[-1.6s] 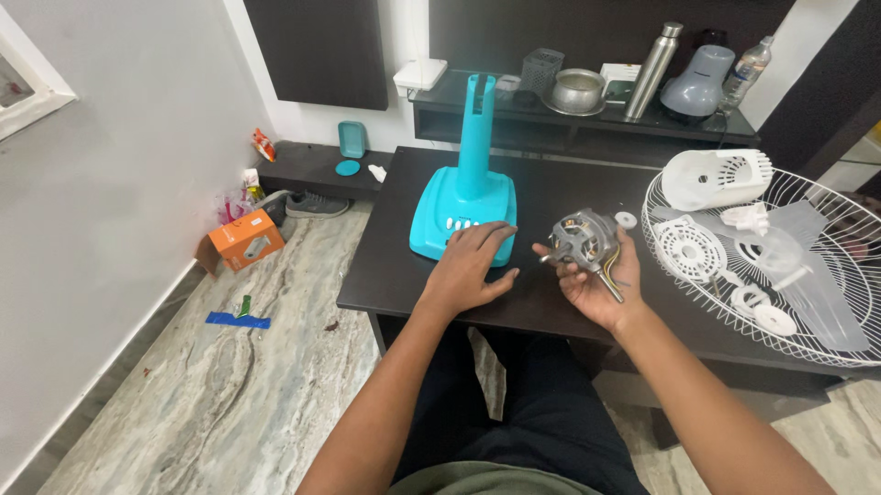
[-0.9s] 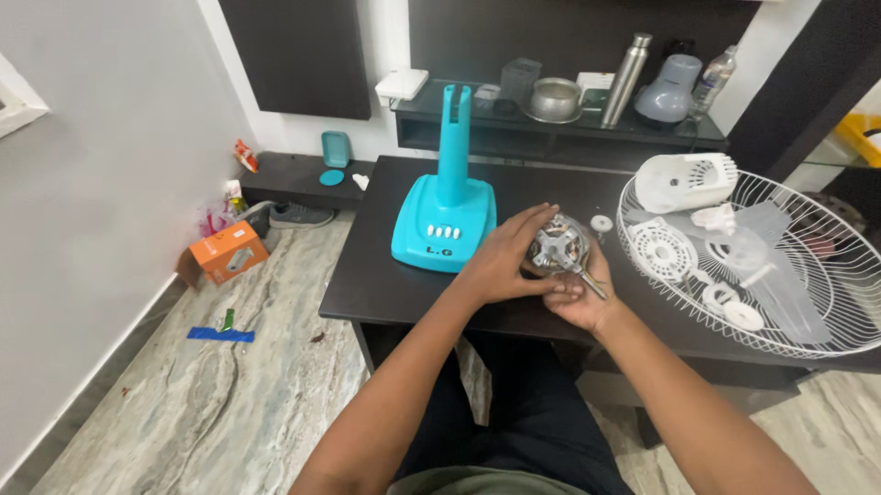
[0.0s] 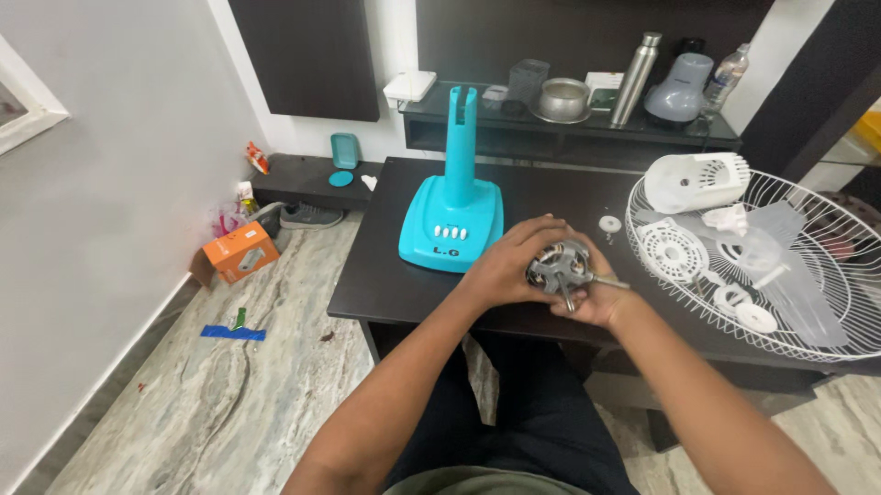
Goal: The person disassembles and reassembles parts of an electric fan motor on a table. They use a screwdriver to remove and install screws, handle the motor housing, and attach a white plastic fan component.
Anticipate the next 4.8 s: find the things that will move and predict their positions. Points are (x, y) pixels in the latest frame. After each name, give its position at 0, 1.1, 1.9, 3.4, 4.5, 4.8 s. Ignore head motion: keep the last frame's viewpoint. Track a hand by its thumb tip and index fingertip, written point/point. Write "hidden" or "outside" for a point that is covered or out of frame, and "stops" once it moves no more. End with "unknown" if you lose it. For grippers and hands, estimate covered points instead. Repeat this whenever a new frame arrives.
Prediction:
metal fan motor with shaft: (559, 268) (522, 248) (521, 247) hidden (544, 245) (545, 252)
round white slotted motor cover: (673, 253) (655, 242) (687, 202) (539, 231) (540, 240) (539, 255)
left hand: (558, 300)/(569, 232) (550, 267)/(520, 230) (549, 267)/(519, 233) (550, 275)/(527, 234) (558, 280)/(516, 211) (555, 282)/(510, 208)
right hand: (574, 225)/(554, 261) (651, 273)/(650, 213) (726, 211)/(692, 156) (555, 286)/(575, 249) (560, 289)/(581, 261) (554, 286)/(567, 248)

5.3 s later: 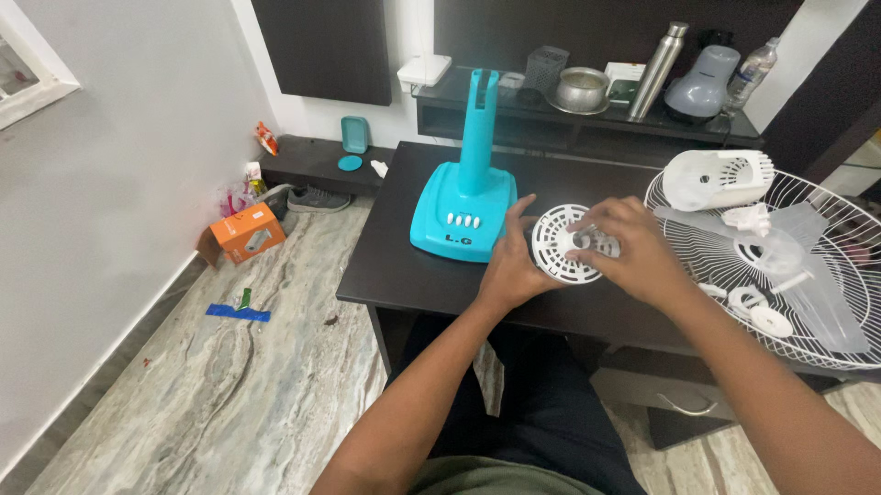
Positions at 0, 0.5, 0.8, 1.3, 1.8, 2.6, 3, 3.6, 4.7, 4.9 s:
left hand: (580, 279)/(528, 198) (578, 274)/(532, 195) (579, 273)/(534, 193) (579, 276)/(534, 197) (576, 276)/(531, 199) (576, 275)/(533, 200) (575, 275)/(546, 210) (576, 277)/(551, 218) stops
right hand: (570, 263)/(572, 235) (565, 262)/(572, 235) (565, 261)/(570, 234) (564, 265)/(567, 235) (561, 265)/(568, 236) (561, 263)/(571, 235) (561, 262)/(572, 232) (564, 267)/(568, 235) (567, 270)/(564, 232) (575, 293)/(567, 227)

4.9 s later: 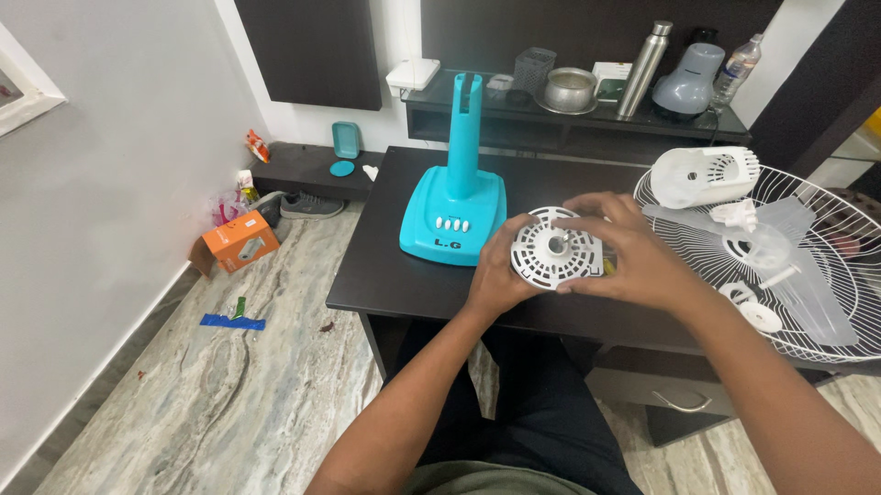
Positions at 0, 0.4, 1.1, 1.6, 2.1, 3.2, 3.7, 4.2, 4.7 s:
metal fan motor with shaft: (553, 247) (553, 248) (553, 245) (542, 241) stops
round white slotted motor cover: (552, 249) (552, 248) (551, 245) (541, 243) (534, 240) stops
left hand: (566, 277)/(535, 220) (564, 274)/(534, 219) (564, 276)/(533, 217) (559, 269)/(516, 209) (554, 262)/(504, 201) (555, 262)/(496, 200) stops
right hand: (565, 295)/(555, 229) (556, 302)/(547, 224) (561, 301)/(552, 216) (665, 221)/(660, 208) (632, 232)/(622, 228) (659, 210)/(653, 202) (646, 226)/(644, 216) (618, 242)/(619, 235) (584, 238)/(577, 179)

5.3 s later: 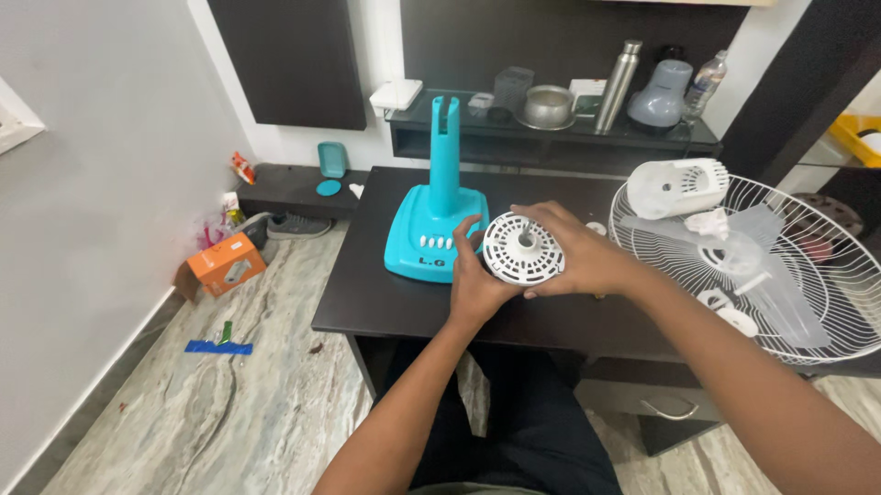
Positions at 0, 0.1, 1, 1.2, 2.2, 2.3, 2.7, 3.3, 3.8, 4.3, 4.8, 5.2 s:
metal fan motor with shaft: (523, 249) (513, 261) (511, 253) (509, 254) (538, 255) (540, 254) (546, 250) (552, 256) (546, 276) (522, 260) (510, 252) (508, 252)
round white slotted motor cover: (523, 247) (532, 232) (670, 255) (666, 263) (667, 272) stops
small white plastic gear: (596, 230) (596, 230) (596, 230) (596, 230) (596, 230) (596, 230) (596, 230) (596, 230) (596, 230) (596, 230) (590, 230) (569, 224)
left hand: (539, 276)/(476, 216) (541, 279)/(480, 212) (535, 263)/(480, 215) (532, 261)/(478, 213) (496, 240)/(505, 227) (505, 245)/(512, 232) (528, 263)/(516, 231) (554, 294)/(529, 234) (561, 310)/(554, 250) (549, 290)/(520, 234) (540, 279)/(498, 225) (538, 278)/(498, 224)
right hand: (530, 299)/(513, 210) (533, 287)/(521, 193) (661, 293)/(678, 237) (661, 291)/(670, 234) (563, 265)/(550, 248) (572, 262)/(551, 250) (584, 250)/(554, 247) (595, 244)/(553, 249) (586, 245)/(543, 256) (597, 235)/(591, 228) (595, 233)/(598, 228) (574, 238)/(575, 224)

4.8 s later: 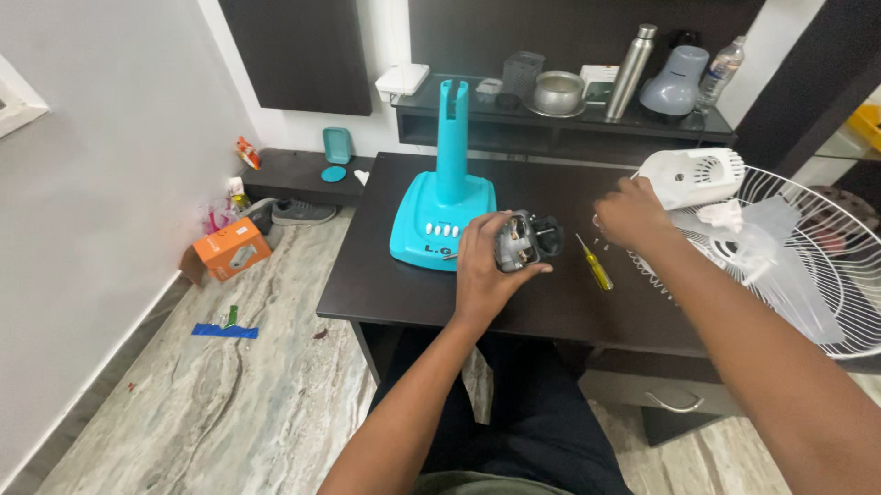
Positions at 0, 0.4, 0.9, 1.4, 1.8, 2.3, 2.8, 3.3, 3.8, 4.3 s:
metal fan motor with shaft: (518, 242) (516, 242) (522, 247) (544, 261) (503, 231) (513, 247) (526, 256) (534, 253) (571, 254) (548, 251)
small white plastic gear: (599, 220) (577, 213) (559, 195) (577, 237) (573, 247) (585, 242) (597, 228) (596, 214) (626, 191) (567, 159)
left hand: (548, 270)/(506, 214) (545, 269)/(505, 213) (540, 267)/(519, 231) (550, 286)/(542, 254) (520, 233)/(486, 210) (475, 225)/(524, 230) (492, 222)/(552, 244) (504, 224)/(554, 242) (545, 237)/(567, 234) (563, 278)/(531, 228)
right hand: (604, 223)/(608, 218) (582, 227)/(583, 214) (561, 206)/(560, 192) (585, 248)/(577, 235) (581, 262)/(574, 250) (596, 252)/(582, 242) (609, 236)/(597, 226) (597, 228)/(599, 213) (627, 201)/(628, 196) (572, 169)/(572, 159)

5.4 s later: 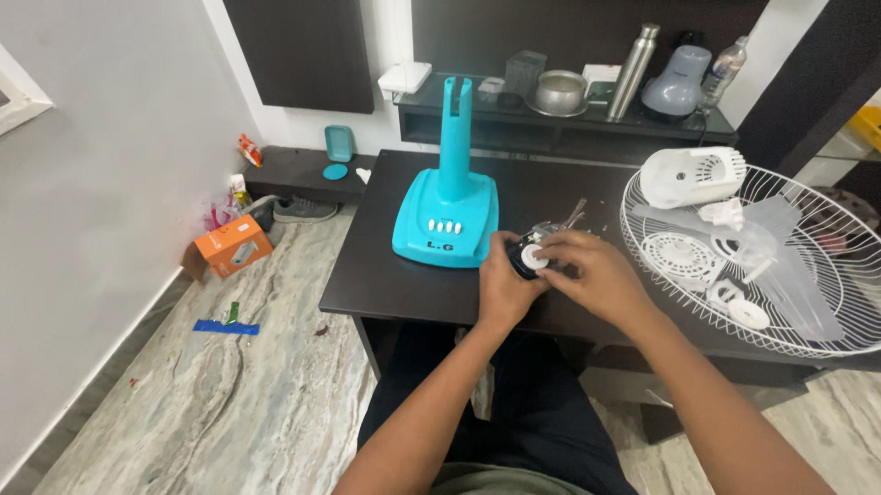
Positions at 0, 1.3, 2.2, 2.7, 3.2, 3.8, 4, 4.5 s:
metal fan motor with shaft: (538, 247) (541, 253) (541, 252) (545, 251) (551, 230) (573, 208) stops
small white plastic gear: (534, 256) (536, 270) (536, 268) (550, 247) (601, 251) (597, 254) stops
left hand: (554, 272)/(516, 240) (560, 277)/(521, 243) (559, 278)/(522, 244) (555, 281)/(529, 235) (556, 261)/(541, 221) (556, 227)/(570, 196) (565, 227)/(578, 199) (561, 235)/(581, 206)
right hand: (545, 276)/(538, 255) (547, 280)/(539, 270) (541, 287)/(538, 267) (557, 259)/(556, 243) (608, 258)/(606, 252) (605, 258)/(604, 253) stops

